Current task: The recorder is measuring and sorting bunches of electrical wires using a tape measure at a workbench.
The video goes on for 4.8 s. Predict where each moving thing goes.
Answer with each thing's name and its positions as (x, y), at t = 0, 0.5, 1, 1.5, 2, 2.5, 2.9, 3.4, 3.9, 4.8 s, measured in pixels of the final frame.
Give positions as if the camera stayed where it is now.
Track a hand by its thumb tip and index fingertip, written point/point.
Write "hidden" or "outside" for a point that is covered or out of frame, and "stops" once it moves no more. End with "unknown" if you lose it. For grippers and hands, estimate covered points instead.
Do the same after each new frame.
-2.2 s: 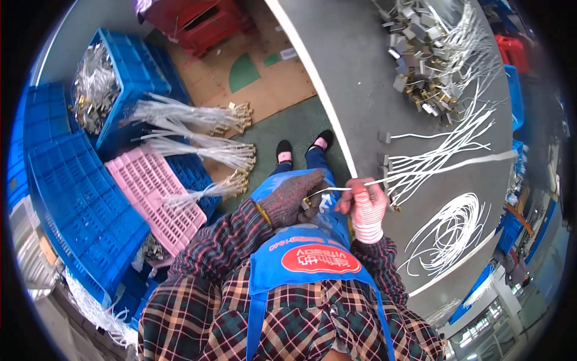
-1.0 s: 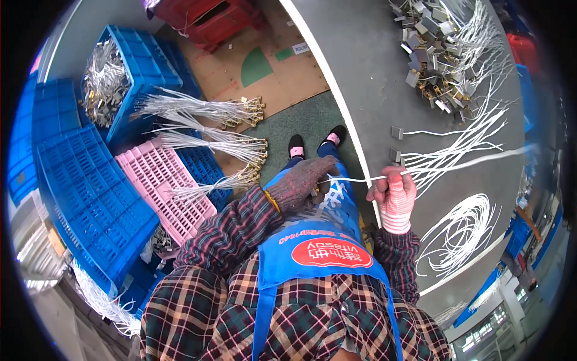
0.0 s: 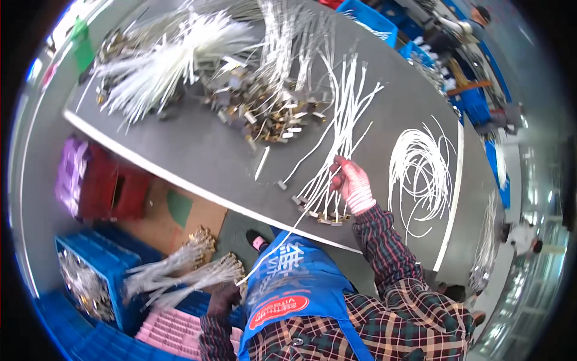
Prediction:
white sleeved wire with metal end: (311, 206) (330, 201) (347, 170) (349, 185) (320, 173) (280, 223) (255, 232) (191, 258) (119, 226) (103, 222)
left hand: (237, 293)/(238, 298) (226, 286)/(228, 291) (249, 239)/(247, 245) (240, 250)/(239, 257) (231, 287)/(235, 294) (236, 304)/(240, 305) (237, 315)/(241, 315) (221, 314)/(228, 309) (146, 257)/(154, 255) (115, 242)/(122, 243)
right hand: (345, 161)/(336, 160) (383, 145)/(378, 145) (424, 167)/(420, 169) (391, 151)/(382, 149) (364, 116)/(351, 113) (326, 114)/(320, 120) (278, 110)/(276, 118) (144, 173)/(148, 181) (92, 179)/(98, 186) (102, 139)/(92, 124)

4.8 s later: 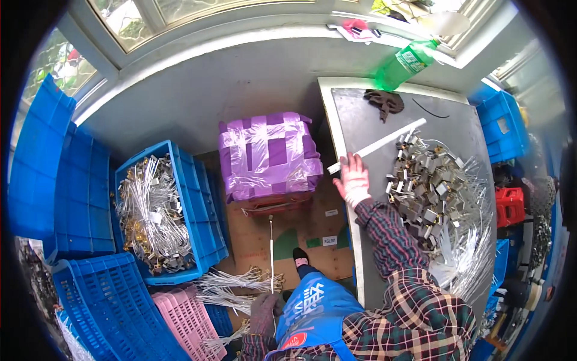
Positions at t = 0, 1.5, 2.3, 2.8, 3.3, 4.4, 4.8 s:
white sleeved wire with metal end: (272, 257) (262, 282) (271, 316) (270, 320) stops
white tape measure strip: (379, 144) (358, 177) (258, 276) (240, 289) (242, 291) (242, 296) (245, 292)
left hand: (275, 296)/(279, 301) (266, 318)/(271, 318) (272, 342)/(276, 342) stops
right hand: (335, 181)/(344, 156) (354, 200)/(355, 196) (270, 279)/(268, 274) (262, 290)/(261, 285) (262, 293)/(260, 287) stops

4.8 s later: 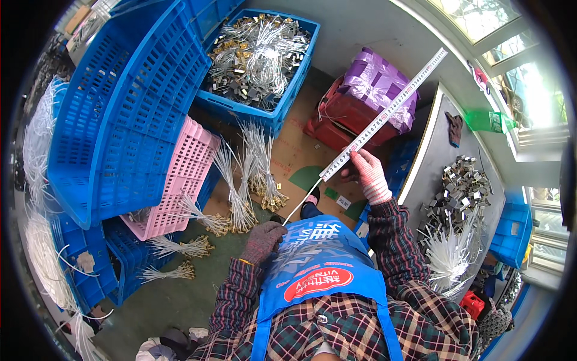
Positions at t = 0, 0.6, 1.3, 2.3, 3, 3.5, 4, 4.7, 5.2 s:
white sleeved wire with metal end: (302, 201) (302, 202) (305, 203) (311, 160) (265, 118) (264, 116) (266, 111) (263, 113) (265, 117)
white tape measure strip: (386, 115) (386, 115) (387, 119) (390, 74) (288, 33) (287, 34) (294, 41) (299, 25) (291, 26)
left hand: (285, 230)/(283, 235) (283, 230)/(285, 234) (285, 231)/(286, 234) (295, 194)/(295, 200) (261, 134)/(262, 143) (258, 128)/(259, 138) (258, 124)/(259, 131) (255, 125)/(257, 133) (256, 128)/(259, 138)
right hand: (353, 153)/(345, 153) (354, 154)/(346, 154) (353, 156)/(347, 155) (361, 116)/(358, 112) (282, 65)/(282, 70) (284, 62)/(285, 67) (282, 69)/(283, 74) (294, 54)/(293, 59) (291, 51)/(290, 56)

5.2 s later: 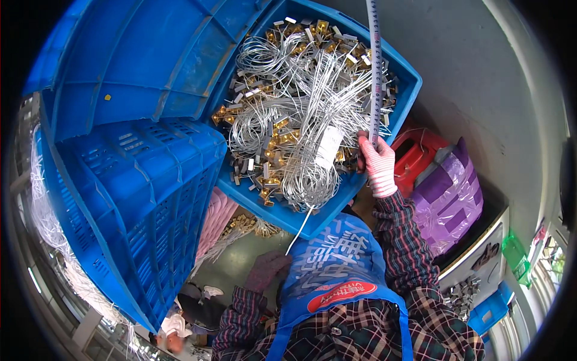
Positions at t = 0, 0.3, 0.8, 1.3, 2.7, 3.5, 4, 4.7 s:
white sleeved wire with metal end: (301, 229) (302, 229) (302, 228) (318, 226) (351, 269) (361, 277) (373, 271) (394, 279)
white tape measure strip: (376, 72) (353, 71) (339, 68) (449, 141) (468, 284) (469, 296) (469, 300) (477, 302)
left hand: (288, 259)/(289, 264) (289, 259)/(290, 263) (290, 258)/(291, 263) (298, 257)/(296, 264) (325, 290)/(320, 287) (337, 295)/(330, 295) (342, 294)/(336, 294) (362, 295)/(357, 293)
right hand: (362, 138)/(358, 136) (357, 136)/(354, 133) (353, 131)/(352, 130) (391, 170)/(381, 167) (424, 265)/(415, 258) (429, 278)/(423, 272) (439, 278)/(434, 270) (385, 301)/(384, 285)

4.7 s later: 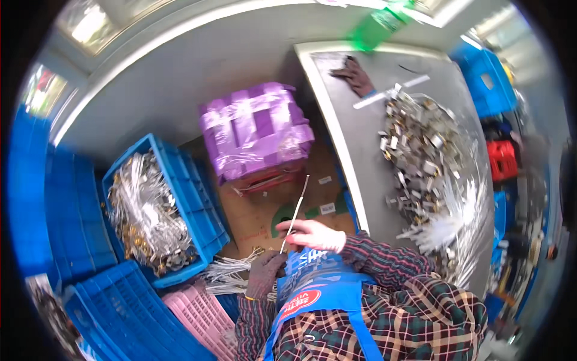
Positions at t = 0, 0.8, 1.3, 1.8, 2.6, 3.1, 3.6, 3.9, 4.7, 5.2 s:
white sleeved wire with metal end: (296, 213) (428, 298) (432, 298) (429, 296) (429, 300) (427, 300) (432, 293) (434, 298) stops
left hand: (283, 257)/(286, 260) (331, 320)/(327, 315) (399, 320)/(393, 318) (399, 318)/(392, 316) (399, 323)/(392, 321) (397, 324)/(391, 321) (399, 317)/(399, 305) (401, 323)/(398, 320) (404, 336)/(404, 324) (419, 300)/(423, 289)
right hand: (290, 238)/(280, 229) (472, 298)/(465, 289) (414, 330)/(412, 327) (402, 335)/(401, 332) (404, 332)/(405, 326) (402, 328)/(403, 320) (415, 332)/(416, 329) (405, 345)/(407, 346) (418, 336)/(413, 336) (406, 347)/(401, 346)

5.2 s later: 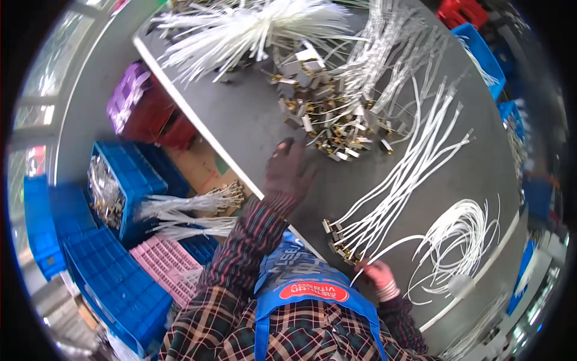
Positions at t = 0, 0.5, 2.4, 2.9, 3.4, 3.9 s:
white flexible sleeve tube: (410, 238) (424, 194) (359, 218) (386, 252) (422, 189) (404, 164)
thin wire with metal block: (338, 122) (317, 154) (281, 270) hidden hidden hidden
left hand: (315, 165)/(304, 142) (306, 183)/(304, 176) (241, 301)/(243, 301) (289, 261)/(292, 261) (342, 179)/(333, 162) (311, 193)/(308, 192)
right hand: (368, 267)/(362, 266) (378, 212)/(372, 212) (354, 229)/(347, 218) (319, 254)/(315, 251) (376, 224)/(371, 223) (343, 191)/(337, 189)

